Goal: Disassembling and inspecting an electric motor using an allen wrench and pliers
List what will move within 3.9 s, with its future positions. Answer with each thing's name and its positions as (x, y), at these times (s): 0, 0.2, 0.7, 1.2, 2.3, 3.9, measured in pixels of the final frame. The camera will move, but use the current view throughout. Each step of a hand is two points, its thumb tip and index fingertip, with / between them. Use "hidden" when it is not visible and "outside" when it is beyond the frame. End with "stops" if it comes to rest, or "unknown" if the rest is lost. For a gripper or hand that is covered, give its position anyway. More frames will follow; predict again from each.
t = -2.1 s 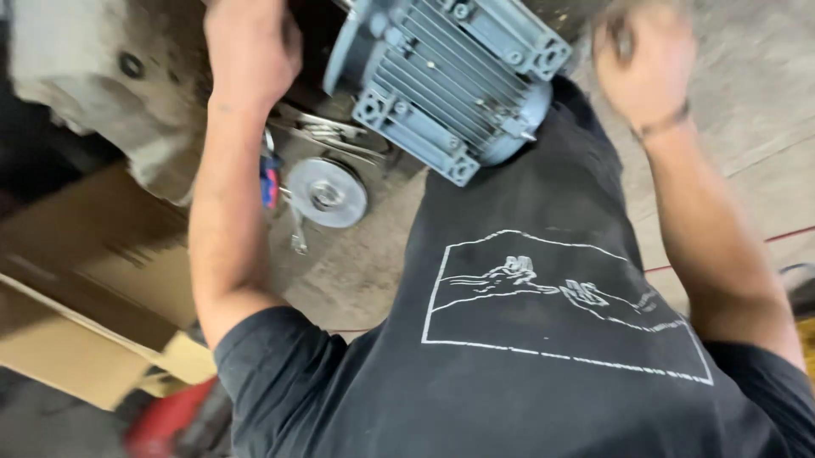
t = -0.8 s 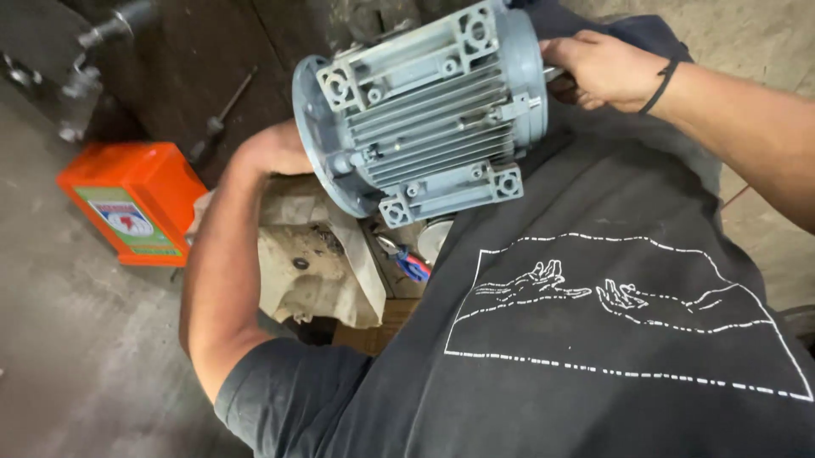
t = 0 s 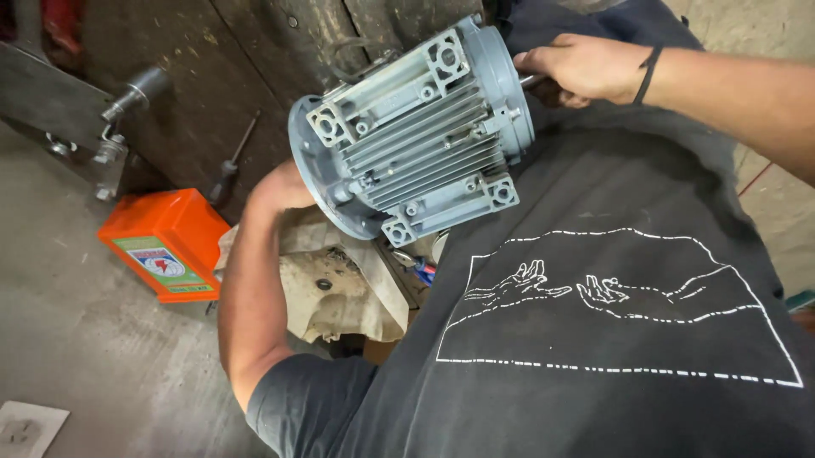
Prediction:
blue-gray electric motor: (414, 137) (413, 141) (422, 133) (419, 126) hidden (393, 148)
small steel sledgehammer: (334, 32) hidden hidden hidden outside outside
left hand: (340, 171)/(334, 150) (355, 185)/(351, 161) (339, 192)/(345, 161) (326, 166)/(323, 173) unknown
right hand: (514, 60)/(546, 88) (516, 63)/(539, 104) (535, 68)/(551, 65) (549, 65)/(565, 43) outside outside

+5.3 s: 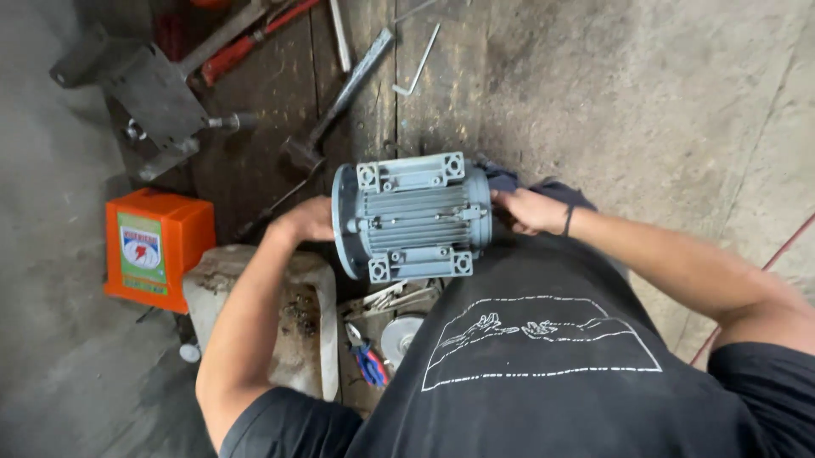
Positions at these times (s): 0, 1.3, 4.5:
blue-gray electric motor: (411, 219) (402, 217) (408, 186)
left hand: (350, 233)/(342, 225) (338, 221)/(328, 216) (360, 222)/(337, 208)
right hand: (488, 195)/(509, 214) (486, 218)/(494, 197) (487, 143)/(488, 138)

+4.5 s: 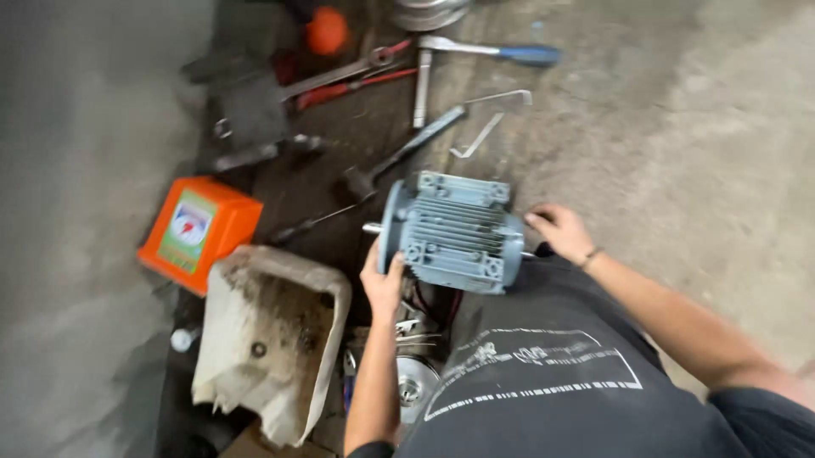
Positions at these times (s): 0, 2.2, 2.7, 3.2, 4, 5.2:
blue-gray electric motor: (452, 234) hidden hidden (416, 247) (428, 239) (419, 246)
small steel sledgehammer: (401, 153) (565, 204) (583, 178) hidden hidden hidden
right hand: (526, 216)/(527, 213) (578, 219)/(568, 196) (594, 191)/(587, 172) unknown

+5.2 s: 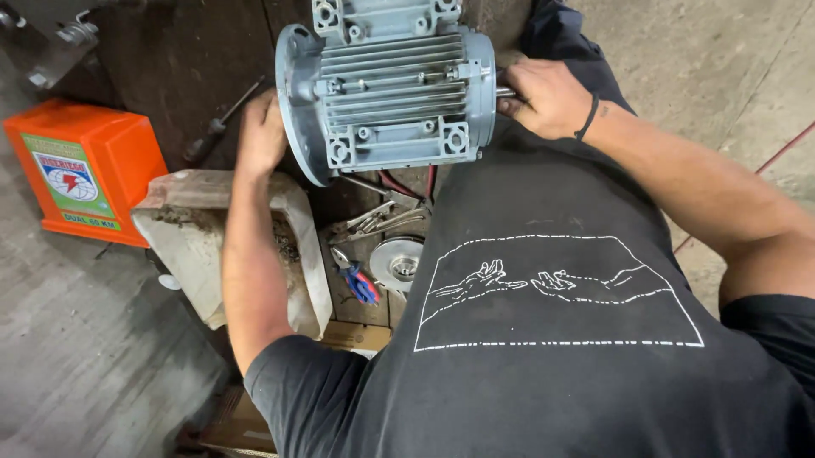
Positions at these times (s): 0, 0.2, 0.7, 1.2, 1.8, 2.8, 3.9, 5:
blue-gray electric motor: (386, 92) (390, 84) (394, 70) (390, 105) (412, 72) (411, 53) (358, 10) outside
left hand: (286, 92)/(290, 114) (296, 87)/(296, 104) (292, 65)/(291, 64) (285, 66)/(287, 67) (282, 54)/(293, 60) (377, 124)/(349, 120) (402, 203)/(353, 160) outside
right hand: (504, 101)/(511, 90) (500, 83)/(508, 105) (494, 115)/(516, 68) (498, 133)/(514, 110) (511, 63)/(529, 105) (515, 26)/(529, 34) outside/(508, 30) unknown

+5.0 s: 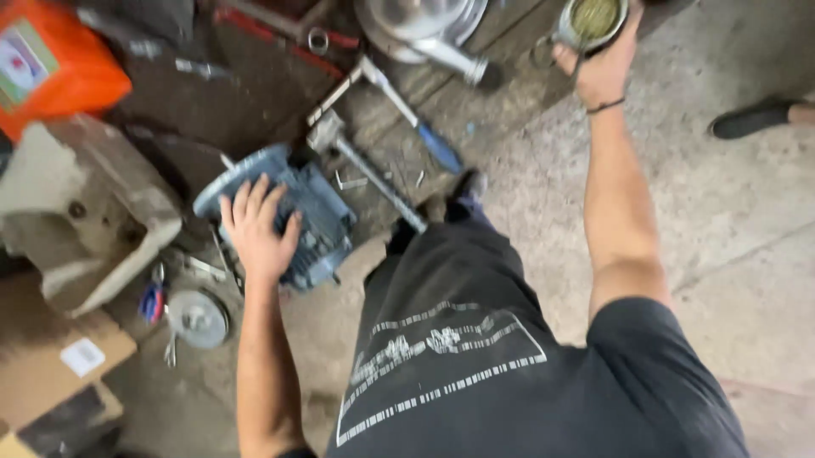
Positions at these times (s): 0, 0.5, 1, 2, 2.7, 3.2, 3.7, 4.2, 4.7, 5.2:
blue-gray electric motor: (287, 219) (287, 219) (287, 219) (287, 219) (287, 219) (260, 238) (302, 221) (307, 240) (318, 236) (352, 222)
gray mate cup with metal straw: (592, 20) (629, 239) (669, 315) (656, 216) (630, 12) hidden hidden hidden hidden hidden
left hand: (297, 211)/(284, 187) (294, 211)/(284, 191) (295, 206)/(288, 189) (290, 207)/(288, 194) (292, 204)/(295, 196) (202, 233)/(196, 201) (225, 200)/(239, 182) (237, 253)/(242, 234) (243, 254)/(250, 241) (240, 300)/(234, 275)
right hand: (560, 52)/outside (582, 262)/(690, 215) (718, 292)/(742, 285) (569, 247)/(689, 174) (625, 7)/outside (415, 252)/(419, 254) (361, 269)/(370, 270) (401, 242)/(414, 261) (426, 234)/(434, 240) (413, 245)/(423, 241)

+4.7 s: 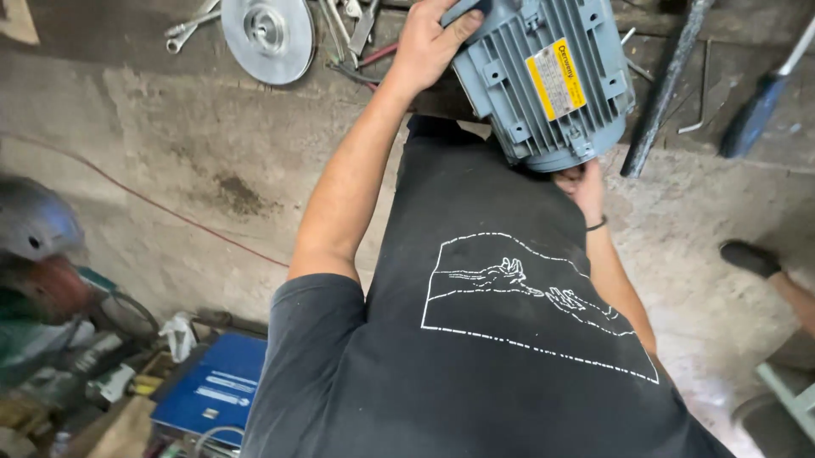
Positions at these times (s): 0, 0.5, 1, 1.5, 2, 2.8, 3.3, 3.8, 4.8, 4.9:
blue-gray electric motor: (545, 74) (553, 84) (557, 121) (485, 98) stops
black motor power cable: outside outside outside (328, 69) (322, 78) (349, 74) (360, 83) (355, 77) (360, 56) (367, 60)
left hand: (481, 14)/(483, 0) (408, 69)/(421, 26) (318, 96)/(317, 89) (348, 84)/(349, 80) (356, 109)/(343, 112) (356, 119)/(359, 127) (366, 97)/(368, 91) (367, 109)/(365, 106) (361, 105)/(371, 104) (363, 101)/(372, 99)
right hand: (579, 157)/(579, 168) (585, 164)/(583, 164) (582, 175)/(566, 178) (369, 99)/(381, 81) (362, 103)/(375, 98) (391, 100)/(399, 95) (384, 108)/(393, 105) (371, 107)/(380, 95) (383, 101)/(389, 99) (384, 114)/(389, 112)

